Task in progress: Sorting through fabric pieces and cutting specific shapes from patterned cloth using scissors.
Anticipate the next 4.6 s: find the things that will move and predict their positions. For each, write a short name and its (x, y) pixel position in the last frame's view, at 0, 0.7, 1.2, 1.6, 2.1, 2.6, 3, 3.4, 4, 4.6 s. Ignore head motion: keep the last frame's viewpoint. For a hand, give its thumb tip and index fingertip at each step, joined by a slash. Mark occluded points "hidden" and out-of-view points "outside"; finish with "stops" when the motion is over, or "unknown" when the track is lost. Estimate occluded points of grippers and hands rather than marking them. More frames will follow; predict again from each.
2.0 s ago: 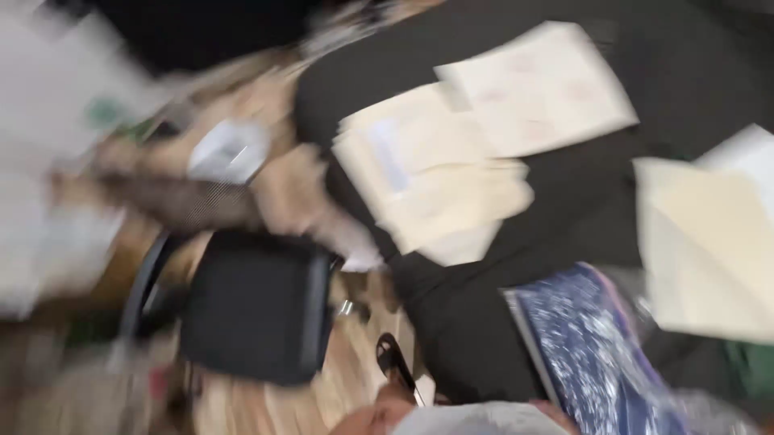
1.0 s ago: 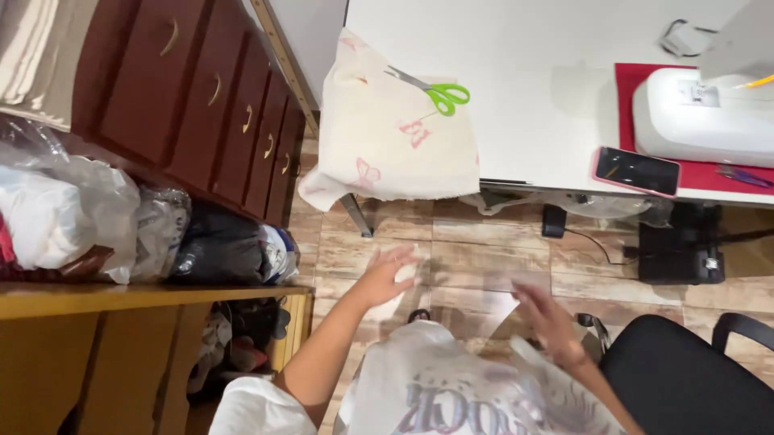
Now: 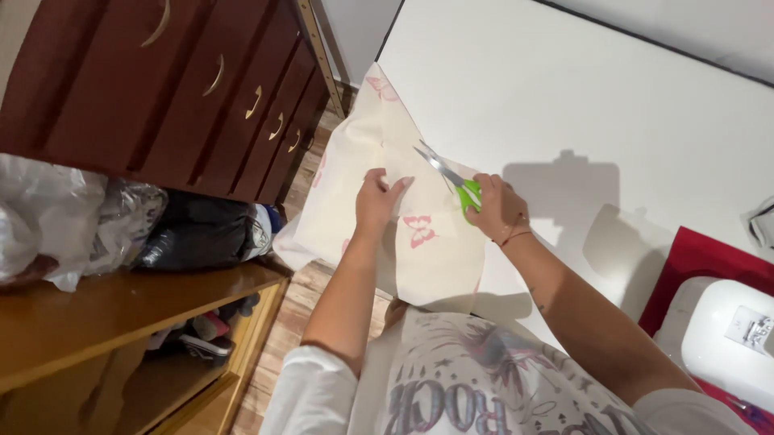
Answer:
green-handled scissors: (456, 181) (708, 265) (652, 240) (663, 213) (499, 296) (455, 261) (449, 260) (446, 260) (443, 266) (442, 257)
cream fabric with pink butterflies: (381, 199) (562, 136) (583, 165) (581, 147) (581, 158) (570, 177) (566, 179) (564, 179) (562, 180) (557, 178)
left hand: (406, 182)/(383, 178) (624, 212)/(627, 206) (474, 238)/(480, 211) (443, 212)/(420, 188) (454, 220)/(438, 213) (449, 228)/(437, 224) (446, 231)/(438, 231) (446, 230)/(439, 233) stops
right hand: (472, 212)/(478, 181) (657, 284)/(682, 270) (638, 276)/(649, 247) (646, 246)/(667, 218) (507, 314)/(489, 313) (446, 275)/(441, 272) (438, 274)/(435, 271) (433, 277)/(432, 274) (433, 285)/(434, 281) (439, 275)/(434, 271)

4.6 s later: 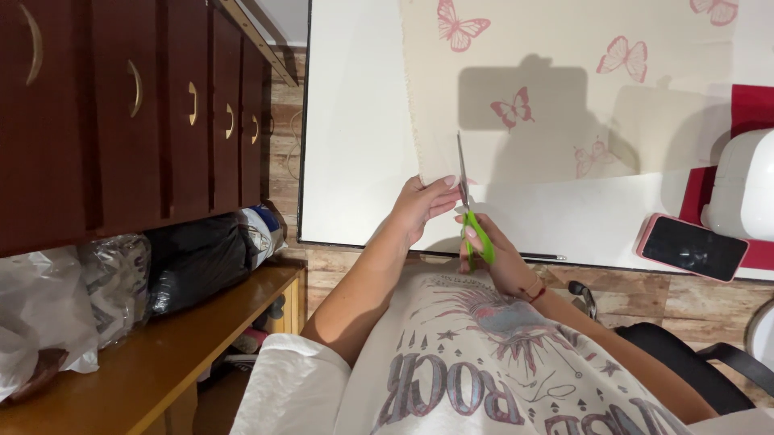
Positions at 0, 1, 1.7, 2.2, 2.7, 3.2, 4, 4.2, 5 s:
green-handled scissors: (468, 210) (464, 214) (467, 217) (457, 195) (453, 200) (454, 207) (452, 184) (450, 186) (449, 163)
left hand: (456, 178)/(454, 179) (454, 187)/(454, 184) (452, 188)/(444, 193) (445, 197)/(437, 196) (443, 198)/(436, 195) (442, 197)/(434, 196) (435, 203)/(425, 207) (436, 205)/(423, 210) (436, 215)/(433, 214)
right hand: (465, 226)/(455, 222) (459, 231)/(455, 225) (463, 235)/(455, 231) (453, 211)/(444, 211) (447, 217)/(441, 216) (446, 224)/(440, 221) (446, 194)/(439, 197) (446, 198)/(438, 200) (447, 175)/(436, 178)

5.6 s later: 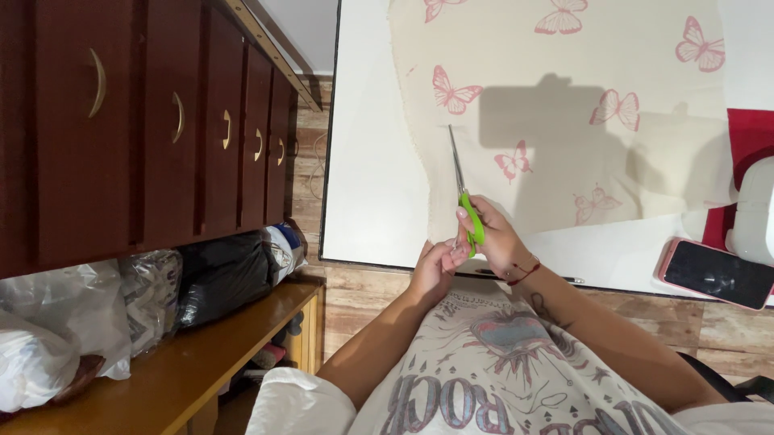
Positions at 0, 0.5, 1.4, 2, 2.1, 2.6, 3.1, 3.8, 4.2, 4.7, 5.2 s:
green-handled scissors: (463, 193) (458, 172) (454, 160) (450, 158) (451, 159) (475, 196) (630, 100) (643, 114) (514, 213) (490, 209) (467, 190)
cream fabric with pink butterflies: (564, 106) (561, 106) (558, 105) (555, 104) (556, 104) (552, 111) (558, 122) (572, 124) (575, 121) (570, 125) (563, 124)
cream fabric strip: hidden (438, 205) (440, 205) (438, 205) (438, 204) (427, 204) (422, 182) (433, 174) (440, 197) (443, 206) (443, 214)
left hand: (455, 245)/(448, 244) (452, 250)/(445, 245) (453, 260)/(451, 252) (453, 261)/(454, 254) (452, 262)/(454, 255) (439, 258)/(447, 250) (422, 179)/(423, 161) (440, 175)/(412, 162) (444, 173)/(430, 174) (453, 176)/(443, 179) (458, 181)/(448, 184)
right hand: (459, 208)/(454, 205) (454, 181)/(449, 189) (448, 168)/(446, 176) (445, 169)/(444, 178) (445, 171)/(444, 178) (481, 206)/(475, 212) (635, 133)/(639, 101) (613, 147)/(632, 116) (526, 221)/(513, 210) (500, 217)/(490, 221) (466, 205)/(464, 214)

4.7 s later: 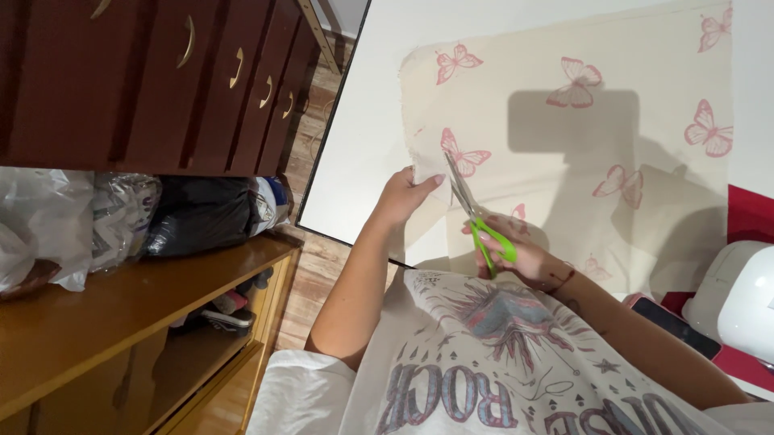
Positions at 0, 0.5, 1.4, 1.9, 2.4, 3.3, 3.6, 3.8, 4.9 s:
green-handled scissors: (473, 217) (454, 194) (454, 201) (448, 182) (445, 180) (443, 183) (442, 175) (439, 163) (434, 163)
cream fabric with pink butterflies: (571, 157) (564, 155) (559, 160) (558, 158) (553, 154) (553, 154) (551, 152) (551, 153) (544, 146)
cream fabric strip: (428, 203) (426, 211) (426, 212) (424, 189) (418, 185) (414, 178) stops
left hand: (445, 176)/(435, 176) (448, 183)/(438, 183) (447, 187)/(440, 186) (444, 190)/(436, 189) (439, 189)/(430, 188) (432, 128)/(423, 103) (426, 136)/(408, 97) (424, 138)/(405, 98) (419, 141)/(396, 100)
right hand: (480, 228)/(471, 229) (449, 208)/(447, 216) (443, 220)/(445, 221) (440, 189)/(440, 196) (436, 191)/(437, 198) (436, 202)/(433, 200) (435, 189)/(431, 189) (433, 178)/(429, 178) (428, 181)/(426, 178)

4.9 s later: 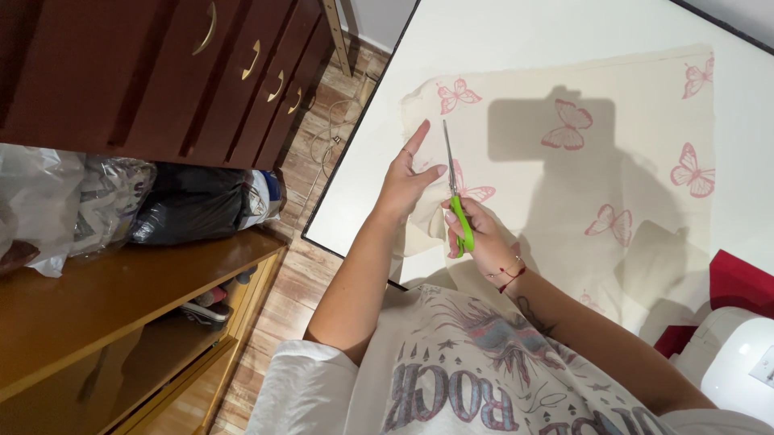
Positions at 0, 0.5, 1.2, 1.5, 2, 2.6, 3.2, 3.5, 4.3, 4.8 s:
green-handled scissors: (455, 193) (451, 169) (451, 172) (452, 179) (448, 162) (446, 168) (449, 151) (448, 154) (450, 140) (448, 142)
cream fabric with pink butterflies: (566, 193) (563, 190) (564, 188) (562, 186) (559, 186) (557, 183) stops
cream fabric strip: (427, 203) (423, 200) (421, 199) (423, 182) (420, 183) (418, 184) stops
left hand: (442, 169)/(424, 124) (440, 171)/(423, 123) (439, 163)/(428, 125) (438, 129)/(422, 84) (433, 135)/(404, 80) (431, 137)/(400, 81) (434, 143)/(405, 85) (434, 144)/(405, 85) (440, 154)/(412, 93) (433, 159)/(405, 96)
right hand: (447, 211)/(443, 206) (445, 184)/(439, 189) (443, 190)/(439, 189) (445, 198)/(438, 193) (442, 182)/(435, 174) (439, 190)/(433, 180) (445, 171)/(433, 163) (443, 175)/(434, 166) (445, 162)/(438, 154) (444, 166)/(440, 153)

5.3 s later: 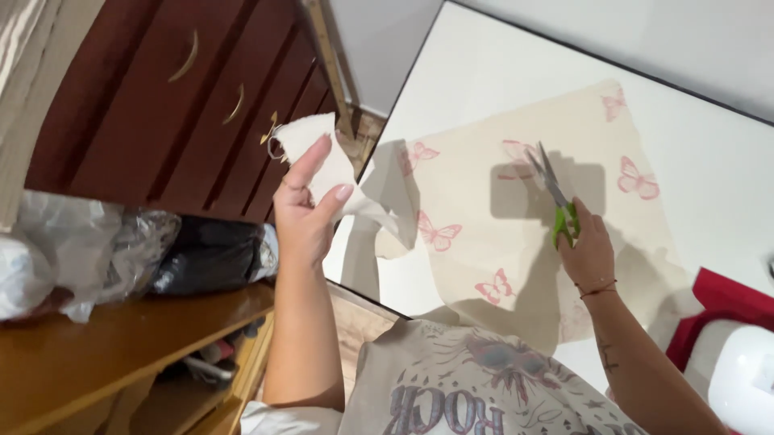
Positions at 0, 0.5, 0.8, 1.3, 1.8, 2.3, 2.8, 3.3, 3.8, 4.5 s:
cream fabric strip: (333, 173) (545, 222) (528, 212) (726, 376) outside outside outside hidden hidden hidden
left hand: (351, 187)/(319, 141) (540, 277)/(574, 192) (560, 221)/(572, 125) outside outside outside outside outside outside (466, 351)/(448, 349)
right hand: (560, 234)/(575, 198) (487, 261)/(542, 194) (482, 313)/(517, 246) (646, 421)/(665, 396) outside outside outside outside outside (548, 241)/(559, 218)

